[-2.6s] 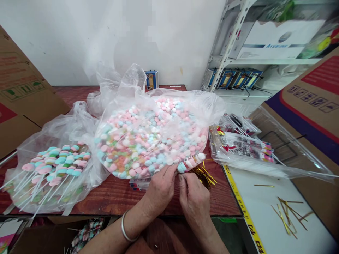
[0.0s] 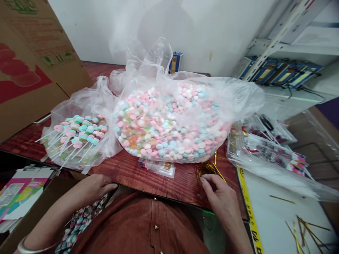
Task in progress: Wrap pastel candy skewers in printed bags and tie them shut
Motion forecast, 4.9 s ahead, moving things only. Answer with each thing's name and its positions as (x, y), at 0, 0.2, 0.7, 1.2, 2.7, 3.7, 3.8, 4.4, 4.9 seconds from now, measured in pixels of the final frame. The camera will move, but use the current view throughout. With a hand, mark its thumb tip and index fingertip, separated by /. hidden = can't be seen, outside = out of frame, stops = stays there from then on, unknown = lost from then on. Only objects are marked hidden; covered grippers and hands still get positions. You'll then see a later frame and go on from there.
printed clear candy bag: (202, 155) (202, 155) (159, 166) (159, 167) (150, 167) (145, 149) (145, 149) (141, 153) (136, 148)
right hand: (203, 178)/(201, 180) (182, 178)/(179, 178) (168, 175)/(165, 175) (172, 169)/(170, 167) (175, 177)/(166, 173) (164, 160)/(165, 169) (164, 158)/(163, 162) (166, 159)/(164, 175) (156, 169)/(153, 157)

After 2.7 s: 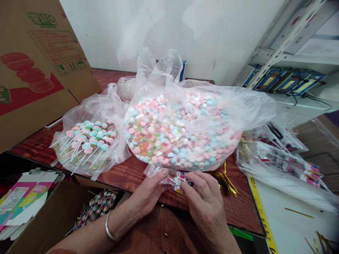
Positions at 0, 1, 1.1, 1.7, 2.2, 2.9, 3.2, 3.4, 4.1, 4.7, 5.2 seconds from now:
printed clear candy bag: (168, 177) (164, 159) (165, 159) (161, 163) (156, 158) (156, 162) (151, 166) (140, 164) outside (79, 149) (136, 154)
pastel candy skewer: hidden hidden hidden hidden hidden hidden hidden hidden (106, 141) (148, 152) hidden
left hand: (168, 173)/(174, 168) (169, 156)/(165, 158) (169, 157)/(164, 158) (163, 153)/(161, 159) (157, 150)/(158, 151) (161, 157)/(160, 156) (162, 164)/(161, 166) (153, 163)/(156, 161) (46, 162)/(54, 165) (101, 146)/(104, 147) (143, 147)/(144, 147)
right hand: (190, 187)/(181, 183) (178, 169)/(179, 178) (179, 167)/(177, 171) (182, 168)/(179, 185) (174, 180)/(171, 167) (173, 173)/(168, 166) (172, 175)/(167, 169) (161, 173)/(156, 168) (99, 159)/(100, 159) (160, 169)/(157, 165) unknown

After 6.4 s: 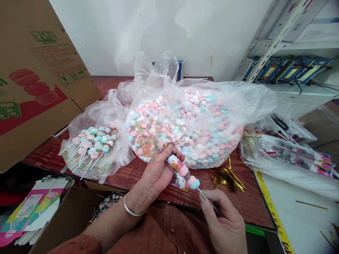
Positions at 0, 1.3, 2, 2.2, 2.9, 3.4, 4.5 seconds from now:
printed clear candy bag: (171, 159) (185, 158) (191, 156) (190, 159) (190, 159) (191, 167) (204, 176)
pastel candy skewer: (184, 172) (187, 161) (192, 157) (191, 160) (191, 161) (192, 169) (204, 176)
left hand: (173, 144)/(172, 147) (197, 157)/(198, 162) (202, 168)/(211, 174) (205, 176)/(212, 186) (202, 173)/(206, 174) (201, 186)/(203, 185) (187, 172)/(195, 174)
right hand: (200, 197)/(199, 199) (197, 178)/(191, 191) (201, 180)/(196, 192) (203, 179)/(198, 188) (204, 177)/(200, 184) (203, 184)/(197, 192) (231, 186)/(228, 192)

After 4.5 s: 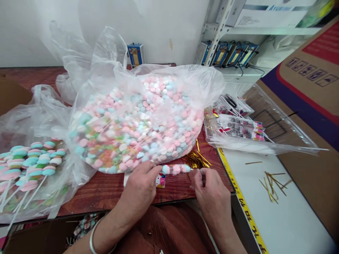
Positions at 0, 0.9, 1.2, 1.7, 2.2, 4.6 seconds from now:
printed clear candy bag: (174, 169) (190, 160) (185, 150) (188, 153) (190, 153) hidden
pastel candy skewer: (174, 169) (189, 161) (184, 152) (187, 155) (189, 155) hidden
gold twist tie: (197, 171) (176, 169) (176, 168) (177, 168) (179, 171) hidden
left hand: (156, 171)/(165, 170) (172, 167)/(178, 166) (179, 164)/(178, 166) (174, 167)/(181, 163) (181, 170)/(188, 164) (86, 232)/(79, 250)
right hand: (198, 171)/(197, 178) (180, 174)/(178, 181) (180, 167)/(178, 166) (181, 172)/(179, 177) (182, 170)/(180, 174) (169, 185)/(167, 192)

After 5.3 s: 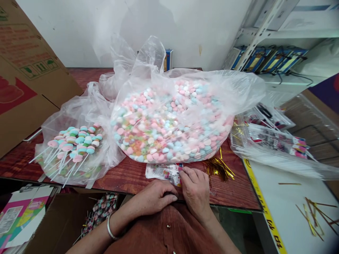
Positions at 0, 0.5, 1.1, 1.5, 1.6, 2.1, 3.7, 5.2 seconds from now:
printed clear candy bag: (165, 172) (163, 172) (162, 171) (168, 179) (168, 184) (177, 165) (96, 180) (135, 148)
left hand: (176, 198)/(180, 200) (174, 198)/(178, 200) (175, 197)/(179, 199) (176, 198)/(181, 197) (176, 192)/(181, 187) (177, 159)/(177, 155) (91, 171)/(102, 174) (130, 142)/(132, 144)
right hand: (183, 175)/(178, 173) (178, 174)/(176, 177) (173, 174)/(172, 176) (176, 173)/(174, 178) (178, 177)/(173, 180) (188, 169)/(186, 170) (143, 166)/(137, 160) unknown

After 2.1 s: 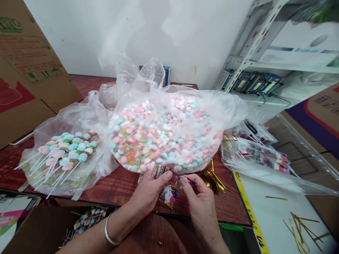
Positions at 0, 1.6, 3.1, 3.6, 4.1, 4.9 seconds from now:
printed clear candy bag: (171, 176) (90, 187) (131, 156) (139, 160) (142, 158) (149, 158)
pastel candy skewer: hidden hidden hidden (173, 172) (163, 178) (161, 176)
left hand: (171, 169)/(171, 165) (87, 178)/(95, 182) (127, 151)/(129, 152) (136, 152)/(135, 153) (144, 145)/(144, 144) (153, 144)/(157, 145)
right hand: (181, 180)/(179, 181) (138, 175)/(132, 169) unknown

